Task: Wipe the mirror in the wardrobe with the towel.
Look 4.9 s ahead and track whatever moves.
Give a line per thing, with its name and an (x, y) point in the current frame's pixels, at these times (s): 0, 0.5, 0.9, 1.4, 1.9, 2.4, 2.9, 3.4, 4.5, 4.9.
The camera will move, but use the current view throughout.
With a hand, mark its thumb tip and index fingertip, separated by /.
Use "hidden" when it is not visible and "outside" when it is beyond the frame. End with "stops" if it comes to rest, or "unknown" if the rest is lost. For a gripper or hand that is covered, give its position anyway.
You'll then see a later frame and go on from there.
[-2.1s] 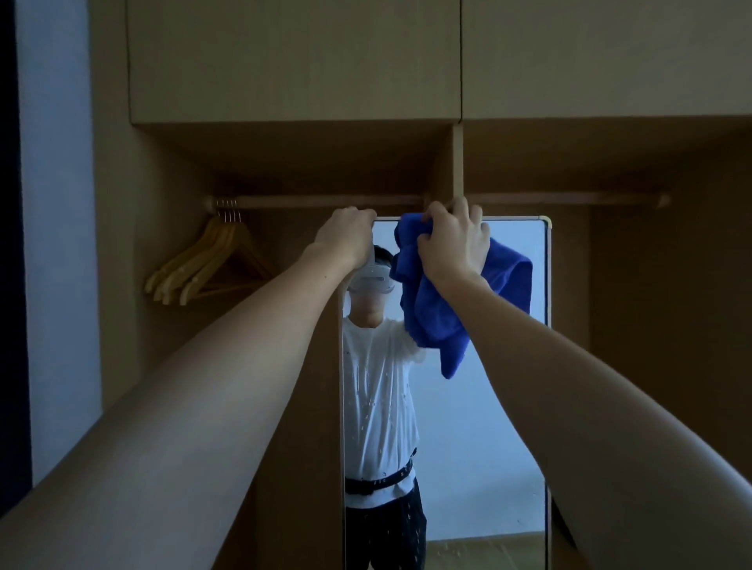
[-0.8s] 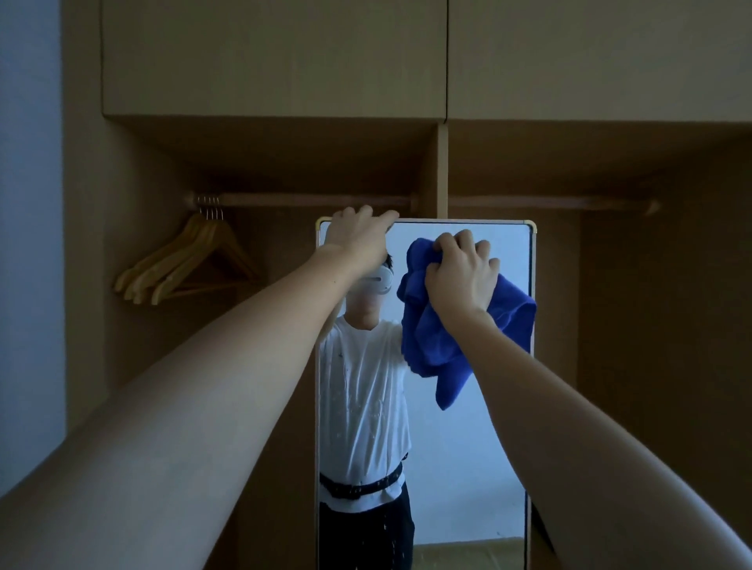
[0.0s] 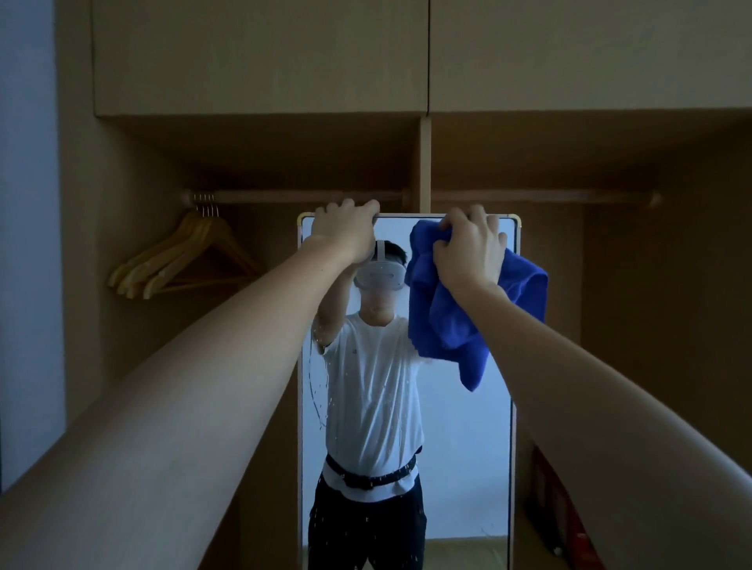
blue towel: (470, 299) (474, 303) (465, 326) (470, 325) (494, 325) (505, 321) (511, 322) (516, 313) (504, 311) (501, 325)
left hand: (359, 240)/(372, 214) (364, 237)/(380, 212) (384, 230)/(395, 214) (396, 225)/(411, 213) (405, 230)/(424, 212) (400, 232)/(423, 208) (400, 236)/(421, 205) (403, 234)/(421, 201) (415, 229)/(412, 201) (420, 232)/(412, 206)
right hand: (452, 240)/(445, 229) (464, 247)/(458, 235) (454, 265)/(451, 253) (460, 269)/(454, 260) (481, 264)/(475, 256) (498, 258)/(493, 251) (505, 256)/(502, 250) (514, 246)/(509, 241) (492, 248)/(488, 240) (479, 256)/(471, 252)

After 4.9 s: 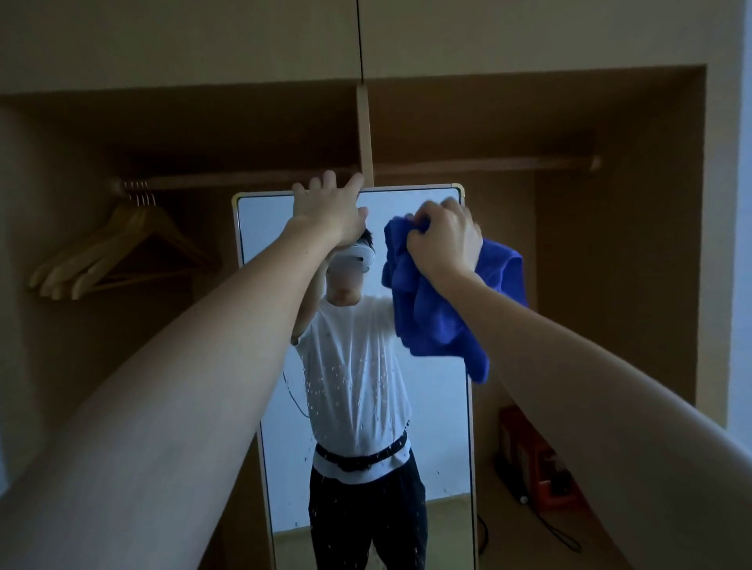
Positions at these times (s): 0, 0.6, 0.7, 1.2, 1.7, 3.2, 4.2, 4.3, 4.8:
blue towel: (449, 295) (428, 276) (424, 290) (412, 293) (389, 293) (339, 312) (315, 323) (315, 325) (307, 327)
left hand: (364, 208)/(355, 180) (340, 216)/(338, 186) (334, 211)/(339, 181) (318, 219)/(336, 181) (310, 219)/(308, 194) (254, 215)/(275, 196) (249, 208)/(272, 189) (244, 207)/(268, 187) (244, 212)/(267, 193)
right hand: (423, 228)/(416, 224) (407, 219)/(399, 208) (402, 242)/(396, 231) (385, 245)/(377, 234) (362, 243)/(357, 233) (307, 265)/(301, 253) (267, 286)/(270, 272) (271, 288)/(271, 276) (264, 282)/(261, 271)

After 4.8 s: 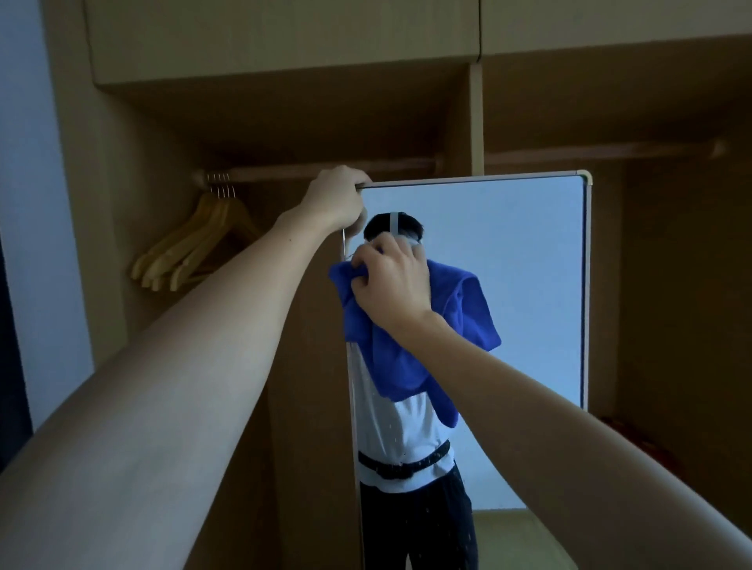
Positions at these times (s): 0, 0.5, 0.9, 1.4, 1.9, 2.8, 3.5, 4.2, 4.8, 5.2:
blue towel: (411, 327) (413, 321) (412, 349) (414, 353) (410, 371) (415, 395) (421, 357) (437, 405) (443, 405) (452, 387)
left hand: (347, 201)/(367, 182) (355, 204)/(369, 180) (350, 195)/(368, 181) (335, 234)/(345, 250) (338, 218)/(355, 234) (338, 225)/(351, 238) (339, 236)/(350, 246) (342, 267)/(355, 286) (344, 277)/(352, 291) (343, 281)/(357, 296)
right hand: (367, 277)/(362, 265) (371, 268)/(368, 257) (376, 301)/(370, 294) (378, 299)/(372, 293) (377, 319)/(371, 312) (382, 348)/(378, 341) (397, 304)/(388, 294) (411, 356)/(404, 350) (418, 360)/(412, 349) (427, 340)/(420, 331)

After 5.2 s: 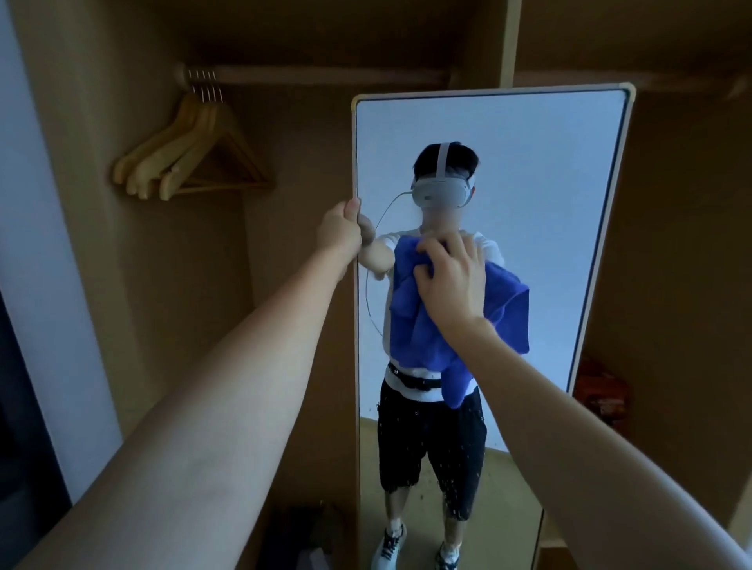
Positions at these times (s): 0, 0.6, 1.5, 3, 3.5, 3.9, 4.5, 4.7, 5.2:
blue towel: (456, 311) (465, 329) (478, 319) (493, 301) (505, 289) (515, 288) (503, 321) (526, 282) (518, 329)
left hand: (349, 201)/(364, 218) (351, 206)/(363, 222) (352, 222)/(369, 234) (353, 226)/(347, 229) (350, 228)/(344, 232) (350, 230)/(347, 233) (350, 234)/(350, 239) stops
right hand: (435, 266)/(428, 256) (445, 286)/(438, 276) (463, 277)/(455, 267) (480, 253)/(473, 244) (512, 246)/(491, 226) (516, 252)/(493, 228) (509, 282)/(499, 249) (533, 252)/(520, 220) (484, 305)/(513, 270)

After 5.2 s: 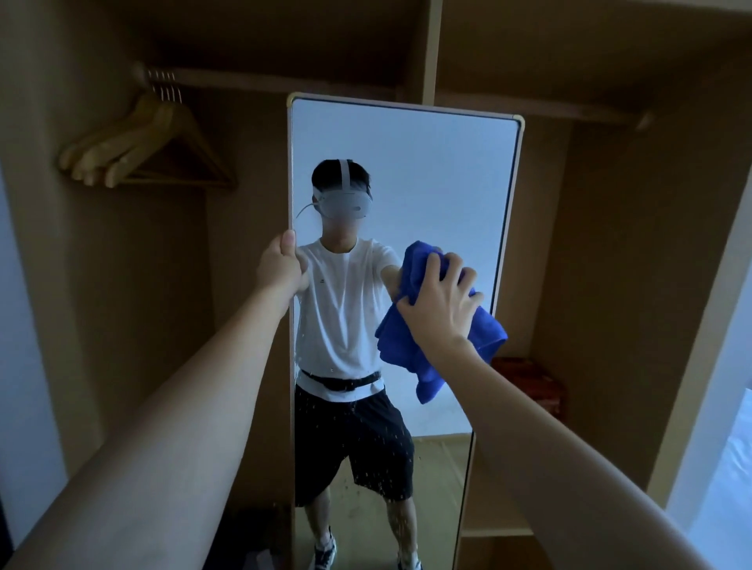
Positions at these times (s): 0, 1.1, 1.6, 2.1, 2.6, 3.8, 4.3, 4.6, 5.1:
blue towel: (437, 321) (452, 324) (460, 328) (475, 324) (484, 291) (482, 328) (490, 289) (501, 325) (488, 386)
left hand: (286, 231)/(290, 236) (287, 234)/(290, 241) (287, 226)/(306, 257) (285, 222)/(290, 238) (289, 220)/(297, 239) (290, 220)/(299, 242) (290, 220)/(300, 241) (289, 217)/(300, 238) (287, 217)/(300, 244)
right hand: (408, 299)/(435, 268) (448, 293)/(450, 273) (454, 288)/(464, 261) (467, 287)/(476, 257) (480, 255)/(487, 238) (480, 284)/(493, 267) (496, 249)/(502, 235) (495, 272)/(504, 255) (483, 339)/(486, 326)

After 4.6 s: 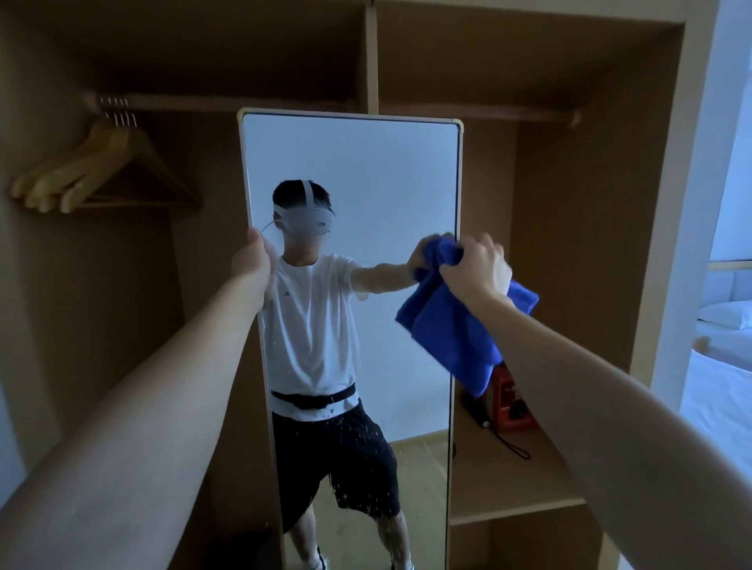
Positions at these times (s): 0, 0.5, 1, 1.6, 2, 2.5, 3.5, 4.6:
blue towel: (462, 313) (456, 372) (449, 391) (447, 388) (428, 405) (417, 398) (383, 382) (362, 389)
left hand: (251, 228)/(264, 248) (249, 228)/(265, 254) (257, 256)/(272, 279) (257, 272)/(270, 289) (258, 289)/(262, 306) (260, 302)/(263, 317) (262, 313)/(267, 326) (263, 321)/(275, 332)
right hand: (451, 263)/(458, 248) (448, 328)/(449, 316) (442, 348)/(445, 336) (439, 342)/(440, 324) (425, 362)/(427, 342) (408, 357)/(407, 342) (375, 346)/(372, 335) (344, 365)/(342, 356)

